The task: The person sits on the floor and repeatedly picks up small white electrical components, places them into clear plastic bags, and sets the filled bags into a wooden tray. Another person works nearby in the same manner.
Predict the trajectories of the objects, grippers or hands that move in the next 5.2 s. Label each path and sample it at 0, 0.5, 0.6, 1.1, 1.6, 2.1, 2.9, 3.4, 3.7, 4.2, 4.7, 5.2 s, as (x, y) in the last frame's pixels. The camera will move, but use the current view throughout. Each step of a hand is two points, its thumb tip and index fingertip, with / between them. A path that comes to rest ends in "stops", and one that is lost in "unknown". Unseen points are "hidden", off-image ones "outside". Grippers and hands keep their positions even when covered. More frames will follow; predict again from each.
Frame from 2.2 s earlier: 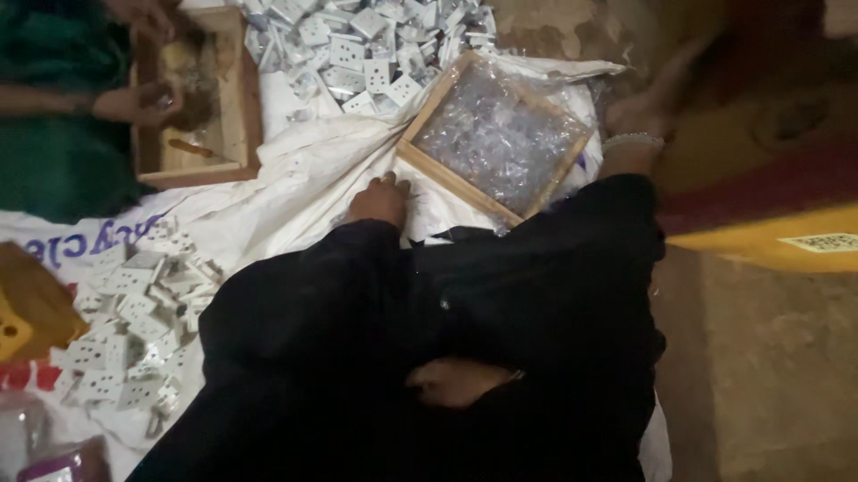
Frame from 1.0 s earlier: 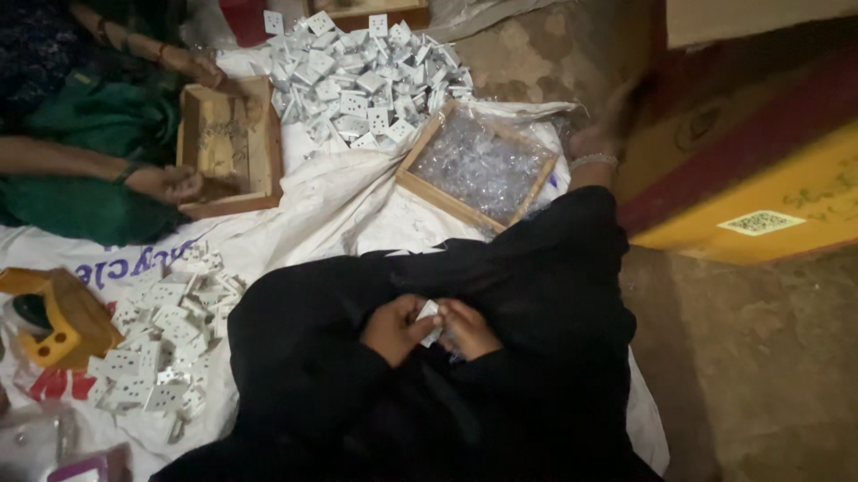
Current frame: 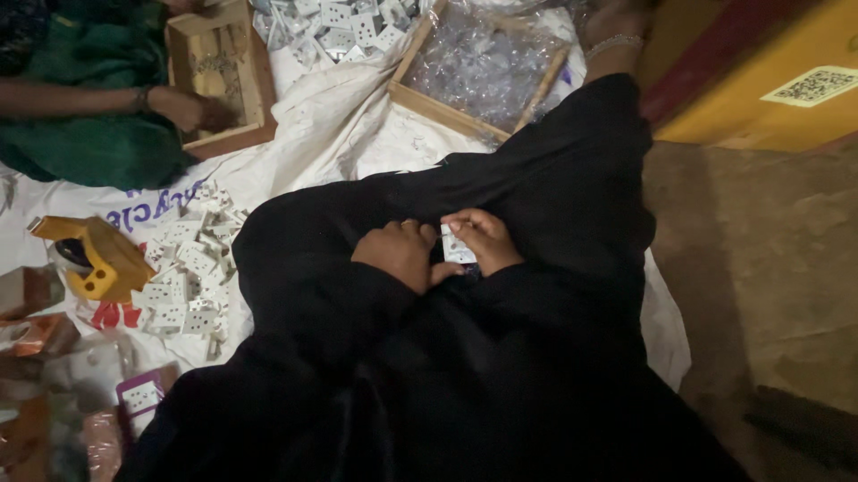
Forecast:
white socket plate: (457, 244) (453, 241) (456, 242) (462, 220) (445, 242) (445, 245) (437, 250) (443, 244) (454, 246) (470, 230) (478, 236) (474, 236)
crumpled clear plastic bags: (471, 272) (464, 271) (464, 268) hidden hidden hidden hidden hidden (468, 273) (471, 264) (490, 264) (488, 263)
left hand: (459, 273)/(423, 241) (454, 268)/(435, 260) (457, 265)/(442, 261) (454, 236)/(442, 271) (460, 265)/(425, 235) (459, 267)/(432, 258) (443, 230)/(431, 256) (454, 259)/(432, 267) (456, 267)/(439, 272) (472, 287)/(449, 264) (471, 259)/(474, 223) (470, 257)/(464, 249)
right hand: (454, 226)/(446, 222) outside outside (456, 207)/(451, 205) (450, 209)/(439, 220) (443, 219)/(443, 238) (439, 240)/(425, 237) (447, 232)/(431, 238) (460, 216)/(440, 251) (487, 192)/(454, 224) (491, 205)/(465, 231) (478, 220)/(467, 244)

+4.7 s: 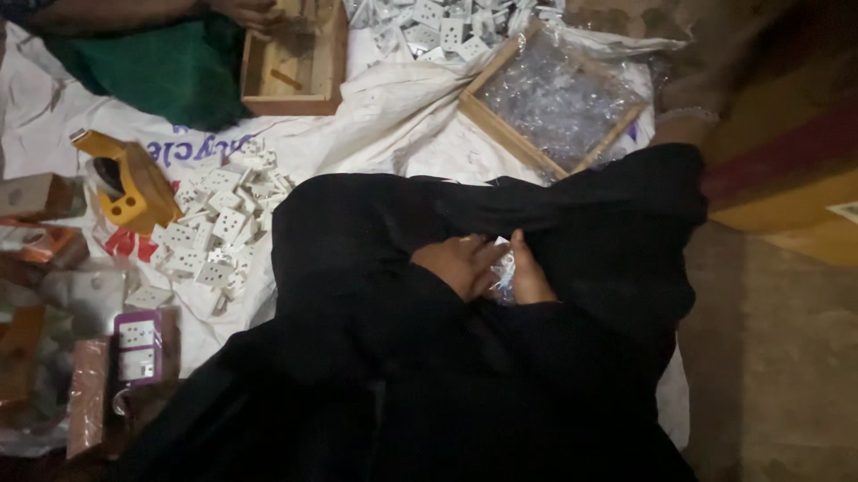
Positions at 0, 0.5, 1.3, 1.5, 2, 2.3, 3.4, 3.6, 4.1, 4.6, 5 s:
white socket plate: (503, 258) (497, 257) (499, 257) (469, 285) (482, 274) (504, 259) (478, 269) stops
small thin screwdriver: hidden hidden hidden (386, 44) hidden hidden (479, 254) (477, 256) (460, 234) stops
crumpled clear plastic bags: (504, 288) (502, 286) (472, 279) (467, 286) (455, 305) (473, 285) hidden hidden (471, 291) stops
left hand: (493, 280)/(505, 246) (490, 276)/(486, 268) (441, 177)/(435, 170) (409, 16)/(405, 13) (389, 140)/(382, 130) outside (469, 262)/(461, 252) (461, 260)/(459, 251) (471, 248)/(469, 249) stops
right hand: (521, 232)/(488, 249) (503, 243)/(486, 262) (473, 263)/(476, 265) (452, 302)/(454, 268) (463, 293)/(461, 288) (484, 270)/(481, 265) (458, 284)/(461, 265) (459, 289)/(459, 271) (474, 281)/(461, 255) (481, 279)/(475, 259) (485, 280)/(487, 244)

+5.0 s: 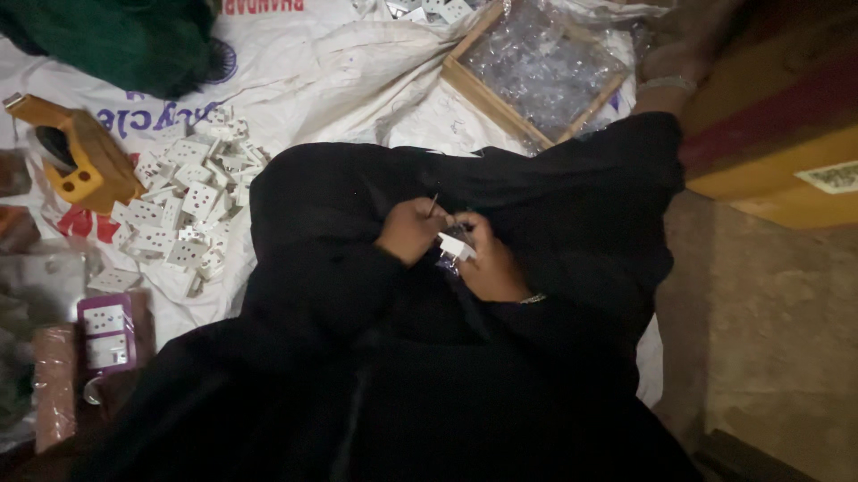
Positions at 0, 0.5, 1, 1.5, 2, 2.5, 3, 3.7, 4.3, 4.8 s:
white socket plate: (456, 248) (487, 252) hidden hidden hidden hidden hidden hidden hidden hidden
wooden tray of clear plastic bags: (536, 72) (536, 72) (536, 72) (536, 72) (546, 60) (550, 69) (567, 50) outside outside outside
small thin screwdriver: (433, 206) (427, 188) (420, 168) (412, 145) (471, 140) (480, 159) (492, 162) (509, 169) stops
crumpled clear plastic bags: (448, 266) (479, 265) (472, 259) (519, 216) hidden hidden hidden hidden hidden hidden
left hand: (450, 221)/(449, 227) (480, 241)/(479, 238) (247, 144)/(233, 138) (419, 160)/(403, 155) (489, 140)/(473, 132) (490, 168)/(480, 163) (503, 168)/(490, 167) (517, 177)/(506, 181) stops
right hand: (461, 254)/(462, 218) (492, 253)/(482, 241) (472, 247)/(479, 260) (528, 202)/(527, 194) outside outside outside (632, 19)/(675, 23) outside outside

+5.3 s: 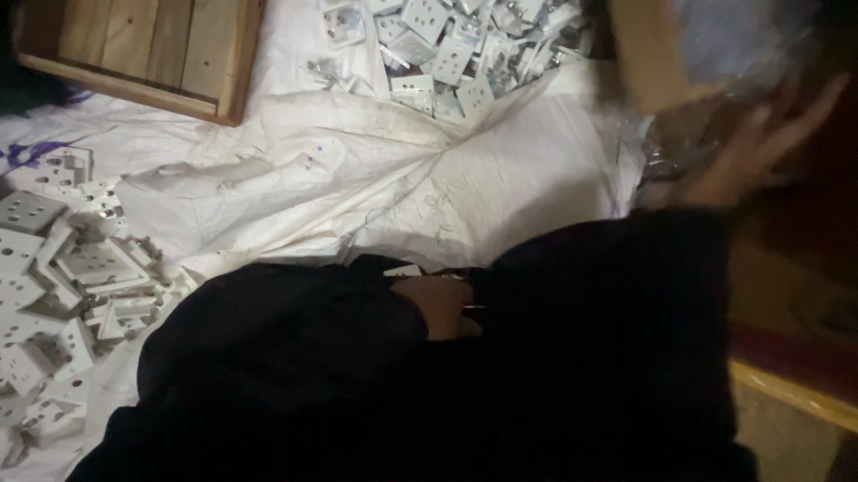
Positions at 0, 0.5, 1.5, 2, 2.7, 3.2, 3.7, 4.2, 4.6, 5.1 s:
small thin screwdriver: (473, 307) (464, 306) (475, 332) (479, 333) hidden hidden hidden hidden hidden hidden
handful of white sockets: hidden hidden hidden hidden (451, 37) (451, 37) (433, 32) (437, 42) (494, 155) (445, 305)
left hand: (479, 333)/(470, 307) (465, 332)/(461, 311) (476, 352)/(467, 337) (481, 355)/(468, 337) (479, 320)/(463, 312) unknown
right hand: (746, 128)/(823, 99) (810, 164)/(830, 163) (602, 130)/(622, 116) (651, 41)/(674, 42) (509, 103)/(525, 63) (508, 16)/(534, 22) outside (472, 18)/(473, 5) (521, 144)/(490, 141) (515, 293)/(549, 242)

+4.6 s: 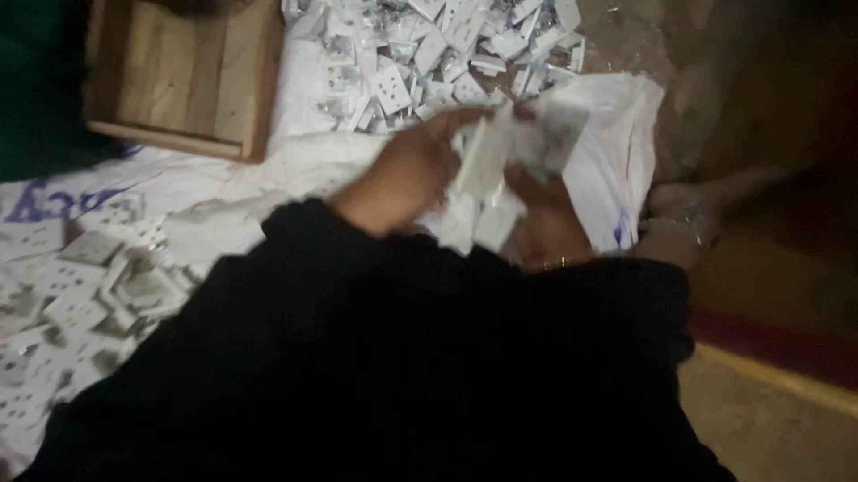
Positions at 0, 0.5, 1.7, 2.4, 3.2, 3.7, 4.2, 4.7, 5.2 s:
handful of white sockets: (485, 181) (454, 324) (454, 324) (454, 324) (454, 324) (454, 324) (454, 324) hidden hidden
handful of white sockets: hidden (422, 113) (392, 105) (480, 249) hidden hidden hidden hidden hidden
handful of white sockets: hidden hidden hidden hidden (409, 142) (406, 141) (422, 127) (475, 288) hidden
left hand: (451, 166)/(481, 122) (420, 285)/(445, 264) (380, 121)/(351, 82) (458, 275)/(466, 203) (387, 145)/(349, 106) (373, 147)/(344, 115) (371, 122)/(345, 87) (454, 272)/(461, 223) (371, 178)/(353, 169)
right hand: (510, 169)/(485, 167) (520, 309)/(552, 258) (400, 126)/(421, 89) (478, 288)/(490, 225) (424, 137)/(434, 104) (398, 168)/(422, 105) (422, 142)/(423, 130) (507, 337)/(501, 302) (423, 183)/(421, 176)

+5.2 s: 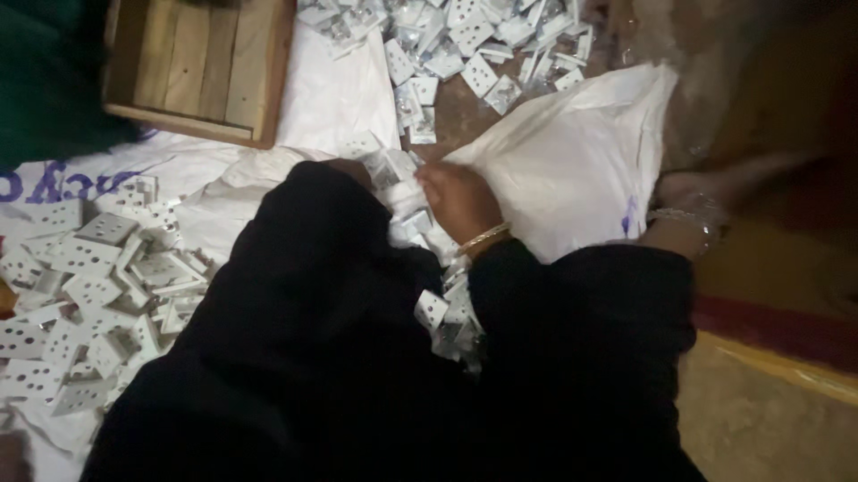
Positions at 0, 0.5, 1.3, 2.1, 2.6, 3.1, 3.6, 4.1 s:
handful of white sockets: (391, 174) (392, 173) (410, 182) (408, 178) (418, 157) (489, 308) (490, 298) (490, 298)
left hand: (378, 179)/(361, 170) (382, 191)/(381, 142) (395, 202)/(392, 178) (411, 199)/(406, 161) (424, 190)/(415, 137) (471, 347)/(470, 277) (461, 322)/(466, 286) (464, 321)/(468, 291)
right hand: (429, 183)/(427, 177) (422, 196)/(389, 155) (409, 211)/(414, 166) (403, 174)/(402, 165) (412, 159)/(415, 137) (520, 311)/(523, 277) (681, 205)/(692, 197) (625, 38)/(626, 16)

